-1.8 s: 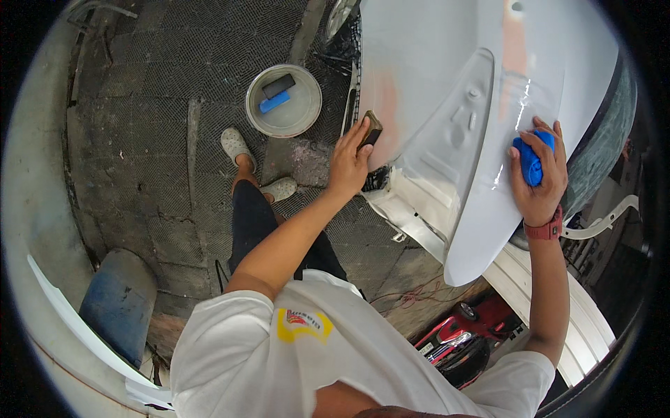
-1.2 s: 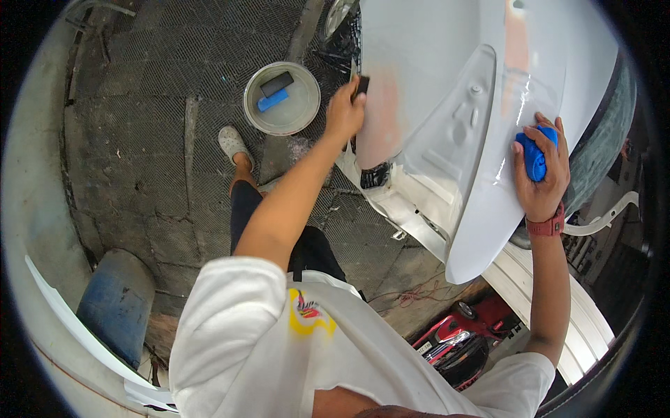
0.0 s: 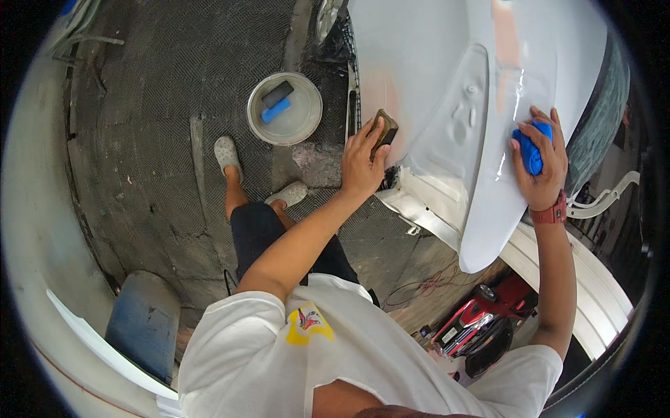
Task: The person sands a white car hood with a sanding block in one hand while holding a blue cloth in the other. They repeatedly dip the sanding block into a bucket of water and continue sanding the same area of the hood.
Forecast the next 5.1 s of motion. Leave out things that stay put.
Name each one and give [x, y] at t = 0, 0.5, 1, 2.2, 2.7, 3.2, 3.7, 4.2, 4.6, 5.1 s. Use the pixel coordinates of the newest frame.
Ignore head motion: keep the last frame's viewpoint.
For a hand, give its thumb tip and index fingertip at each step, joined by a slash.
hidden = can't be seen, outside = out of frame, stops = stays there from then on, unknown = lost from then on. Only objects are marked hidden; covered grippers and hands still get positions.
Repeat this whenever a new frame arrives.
black sanding block with sandpaper: [383, 131] [320, 125] [226, 137] [273, 108] [270, 116] [240, 120] [255, 78] [275, 81] [380, 127] [356, 134]
blue cloth: [532, 146] [531, 159] [316, 116] [276, 118] [281, 118] [286, 118] [257, 103] [300, 125] [399, 164] [456, 168]
left hand: [388, 141]/[382, 111] [310, 111]/[325, 116] [214, 123]/[233, 126] [273, 107]/[274, 112] [266, 106]/[276, 111] [232, 109]/[245, 109] [251, 76]/[252, 71] [271, 67]/[253, 60] [348, 152]/[358, 138] [374, 141]/[356, 143]
right hand: [519, 138]/[522, 124] [519, 153]/[525, 141] [299, 120]/[311, 108] [270, 111]/[273, 115] [273, 130]/[280, 126] [300, 102]/[294, 106] [253, 89]/[266, 79] [290, 110]/[307, 89] [395, 143]/[397, 132] [452, 156]/[458, 145]

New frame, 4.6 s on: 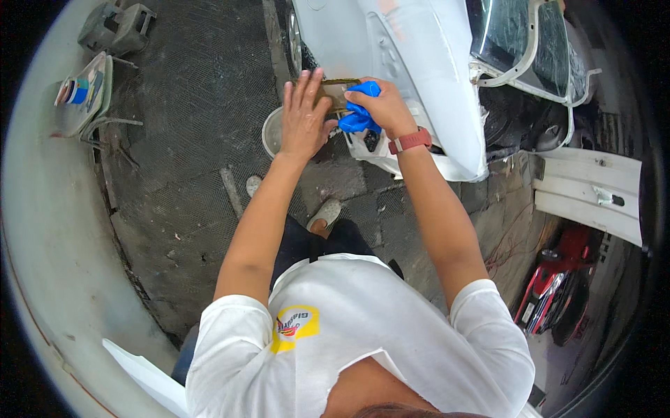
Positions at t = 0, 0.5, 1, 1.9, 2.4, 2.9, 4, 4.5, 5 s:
black sanding block with sandpaper: [337, 92] [341, 118] [351, 86] [363, 93] [339, 73] [329, 78] [353, 110] [357, 95] [359, 90]
blue cloth: [360, 109] [403, 94] [429, 47] [434, 49] [431, 47] [428, 45] [439, 48] [440, 51] [431, 48]
left hand: [330, 121]/[327, 103] [355, 117]/[345, 126] [361, 87]/[342, 80] [368, 97]/[356, 90] [345, 72]/[334, 70] [335, 80]/[323, 74] [358, 118]/[345, 102] [363, 106]/[351, 88] [366, 101]/[353, 81]
right hand: [347, 94]/[351, 91] [391, 86]/[395, 80] [425, 57]/[417, 41] [432, 61]/[421, 44] [429, 60]/[419, 44] [427, 59]/[417, 42] [437, 62]/[426, 44] [439, 63]/[428, 45] [430, 54]/[417, 42]

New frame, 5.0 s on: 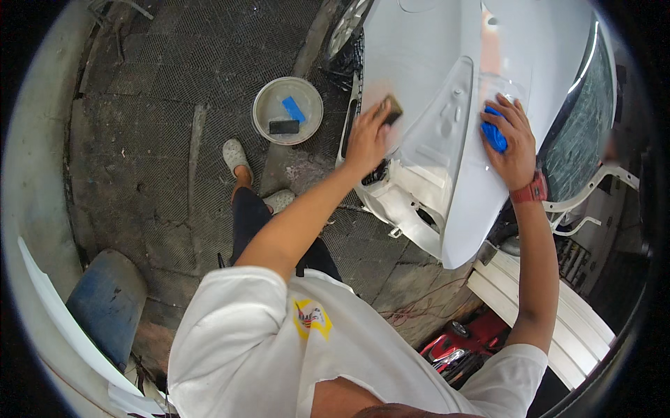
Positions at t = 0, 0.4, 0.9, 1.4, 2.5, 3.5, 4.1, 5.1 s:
black sanding block with sandpaper: [387, 113] [394, 121] [383, 107] [368, 83] [391, 113] [355, 126] [353, 141] [380, 142]
blue cloth: [494, 129] [432, 120] [505, 120] [503, 116] [505, 122] [504, 119] stops
left hand: [387, 129]/[387, 101] [393, 139]/[391, 110] [383, 119]/[380, 92] [371, 96]/[365, 72] [392, 126]/[389, 101] [357, 135]/[349, 115] [357, 152]/[349, 131] [379, 155]/[382, 131]
right hand: [489, 133]/[486, 114] [440, 125]/[440, 112] [495, 118]/[502, 103] [493, 113]/[499, 98] [495, 120]/[503, 105] [494, 115]/[501, 100] [495, 111]/[502, 98] [494, 109]/[503, 97]

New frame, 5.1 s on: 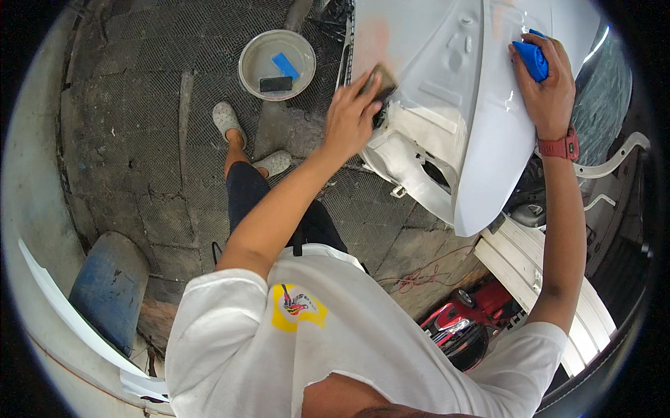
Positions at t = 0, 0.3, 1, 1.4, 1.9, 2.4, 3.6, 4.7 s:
black sanding block with sandpaper: [380, 86] [380, 74] [349, 86] [349, 60] [363, 46] [388, 63] [348, 41] [249, 143]
blue cloth: [532, 56] [532, 57] [532, 54] [529, 53] [455, 70] [536, 71] [526, 65] [286, 74]
left hand: [379, 101]/[382, 72] [379, 92]/[377, 64] [353, 96]/[344, 74] [358, 70]/[349, 57] [373, 58]/[357, 37] [392, 72]/[382, 43] [353, 51]/[344, 34] [249, 134]/[258, 141]
right hand: [516, 47]/[525, 35] [515, 47]/[524, 34] [515, 46]/[524, 33] [520, 49]/[517, 20] [432, 60]/[447, 57] [516, 56]/[528, 45] [513, 51]/[522, 38] [278, 61]/[299, 63]

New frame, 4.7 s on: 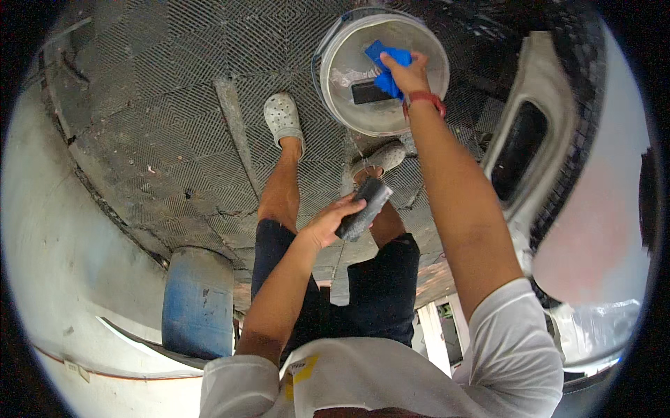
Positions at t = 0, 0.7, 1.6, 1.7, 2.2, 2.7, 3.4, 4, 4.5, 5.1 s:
black sanding block with sandpaper: [364, 208] [356, 198] [337, 85] [304, 86] [272, 91] [341, 69] [580, 214] [574, 258] [605, 263] [603, 130]
blue cloth: [392, 73] [375, 62] [386, 66] [359, 58] [368, 84] [404, 198] hidden hidden hidden hidden
left hand: [365, 201]/[372, 196] [357, 195]/[360, 175] [322, 68]/[343, 59] [282, 71]/[313, 54] [247, 83]/[271, 61] [348, 74]/[329, 50] [589, 230]/[583, 174] [572, 266]/[587, 236] [596, 271]/[613, 251] [609, 161]/[597, 117]
right hand: [378, 55]/[406, 52] [377, 39]/[369, 45] [395, 49]/[396, 49] [351, 48]/[367, 45] [378, 60]/[369, 61] [449, 161]/[411, 115] unknown

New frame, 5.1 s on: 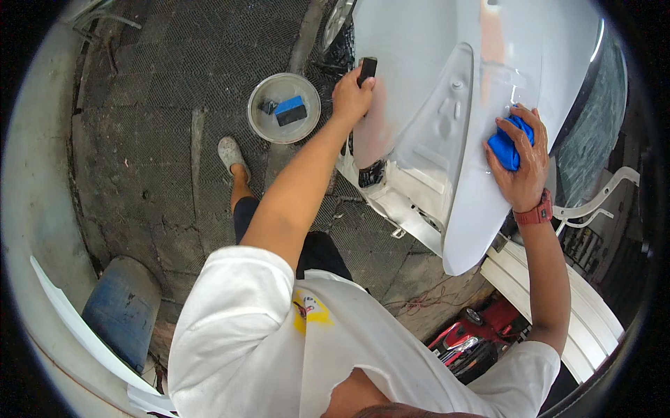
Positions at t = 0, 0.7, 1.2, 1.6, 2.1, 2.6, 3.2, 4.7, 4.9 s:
black sanding block with sandpaper: [366, 75] [371, 116] [379, 116] [379, 115] [376, 107] [382, 146] [375, 77] [375, 74] [394, 131]
left hand: [377, 85]/[366, 74] [373, 108]/[368, 91] [384, 118]/[374, 93] [392, 123]/[373, 95] [382, 115]/[374, 92] [385, 159]/[381, 131] [385, 97]/[375, 73] [382, 92]/[374, 69] [394, 141]/[390, 113]

